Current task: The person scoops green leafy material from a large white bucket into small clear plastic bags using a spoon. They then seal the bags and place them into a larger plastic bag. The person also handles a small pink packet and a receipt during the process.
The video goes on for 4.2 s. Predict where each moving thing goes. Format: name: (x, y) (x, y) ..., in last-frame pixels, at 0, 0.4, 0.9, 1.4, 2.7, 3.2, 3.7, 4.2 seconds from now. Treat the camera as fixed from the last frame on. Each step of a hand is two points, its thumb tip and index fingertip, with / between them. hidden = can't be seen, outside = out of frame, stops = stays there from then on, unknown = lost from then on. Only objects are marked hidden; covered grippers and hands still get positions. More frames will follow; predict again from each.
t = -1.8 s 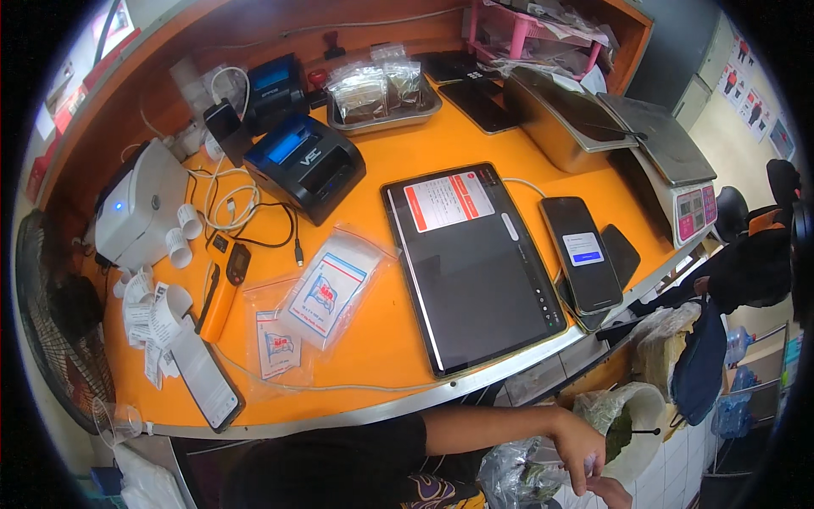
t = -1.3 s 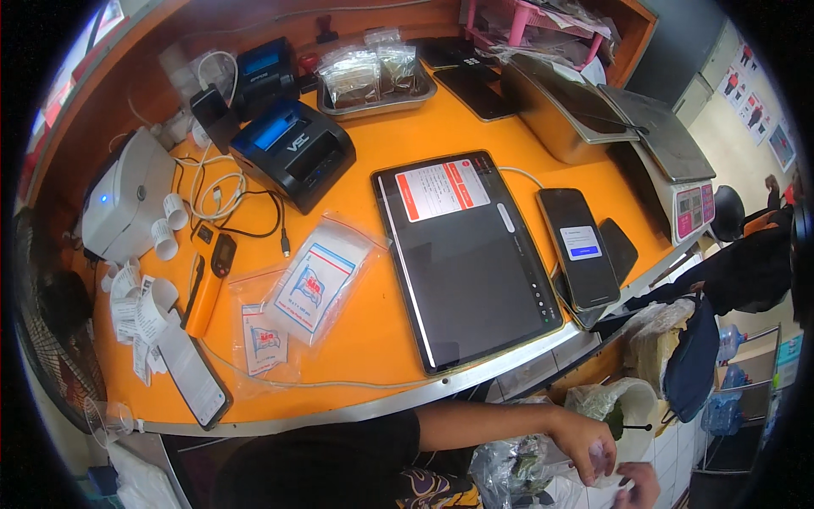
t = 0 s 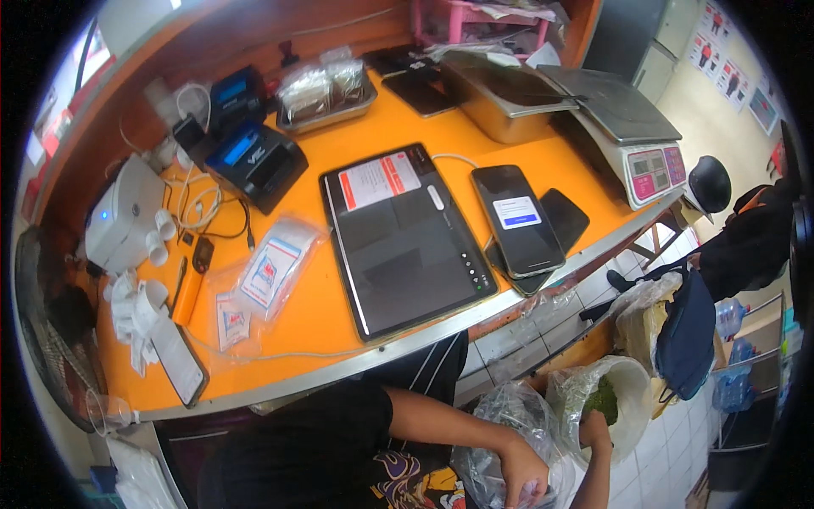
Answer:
small clear plastic bag: (530, 492) (526, 483) (520, 468) (570, 393) (621, 382) (629, 399) (633, 398) (636, 394)
long black-handled spoon: hidden hidden (575, 401) (591, 404) (645, 406) (647, 417) (660, 435) hidden
small pink plastic packet: (525, 491) (523, 477) (520, 455) (559, 381) (615, 378) (624, 391) (625, 390) (630, 379)
left hand: outside/(523, 507) (500, 503)/(514, 506) (500, 485)/(537, 480) (558, 415)/(585, 387) (614, 400)/(632, 368) (621, 408)/(641, 383) (628, 408)/(646, 381) (637, 400)/(652, 372)
right hand: (578, 425)/(580, 427) (570, 416)/(570, 415) (579, 400)/(575, 403) (601, 397)/(596, 397) (645, 415)/(640, 419) (652, 423)/(654, 422) (656, 426)/(655, 424) (625, 413)/(643, 397)

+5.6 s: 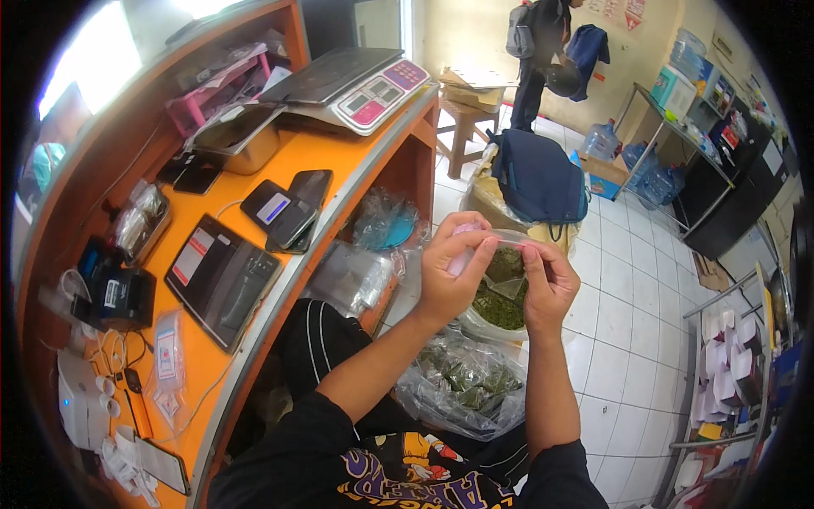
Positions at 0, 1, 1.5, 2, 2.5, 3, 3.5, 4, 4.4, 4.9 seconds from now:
small clear plastic bag: (506, 258) (454, 310) hidden hidden hidden hidden hidden hidden hidden hidden
small pink plastic packet: (463, 249) (419, 308) (405, 304) (407, 327) (415, 337) (398, 334) (403, 330) hidden hidden hidden
white printed receipt: hidden (110, 293) (110, 293) (110, 293) (110, 293) (110, 293) (110, 293) (110, 293) (84, 282) (173, 227)
left hand: (493, 243)/(495, 237) (441, 287)/(452, 291) (423, 298)/(440, 286) (406, 284)/(423, 278) (424, 295)/(434, 291) (401, 305)/(414, 297) (409, 303)/(418, 301) (435, 293)/(442, 295) (433, 296)/(442, 298) (427, 294)/(437, 297)
right hand: (525, 251)/(521, 246) (484, 287)/(474, 283) (515, 345)/(528, 348) (495, 348)/(496, 356) (499, 359)/(505, 371) (503, 356)/(511, 370) (500, 360)/(511, 360) (118, 276)/(125, 269) (112, 288)/(112, 281) (176, 204)/(173, 200)

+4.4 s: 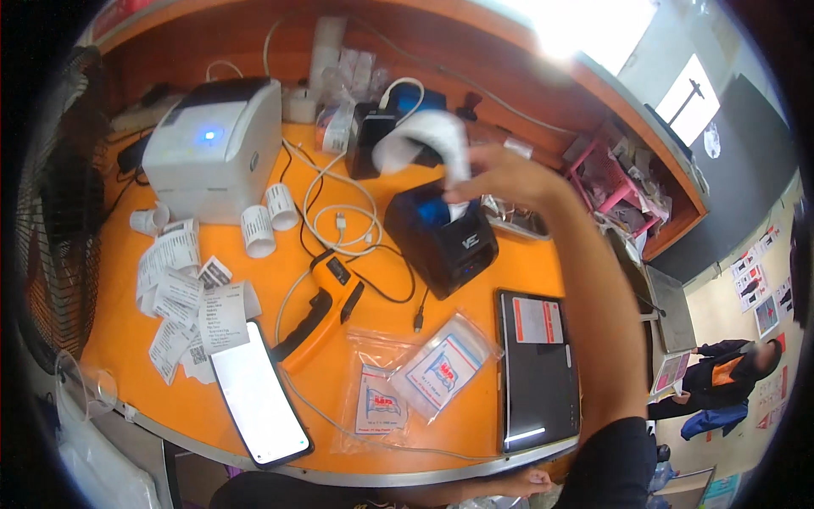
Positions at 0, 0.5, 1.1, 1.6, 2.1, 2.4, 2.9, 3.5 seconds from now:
small pink plastic packet: hidden hidden (573, 498) outside (534, 484) hidden hidden hidden
white printed receipt: (432, 135) (550, 268) (614, 495) outside hidden hidden hidden hidden
left hand: (547, 490)/(544, 492) (549, 487)/(546, 491) outside/(593, 493) outside outside/(527, 507) (462, 402)/(459, 373) (454, 379)/(455, 352) (469, 388)/(434, 338)
right hand: (452, 200)/(447, 185) (572, 260)/(572, 251) (603, 505)/(616, 484) outside unknown

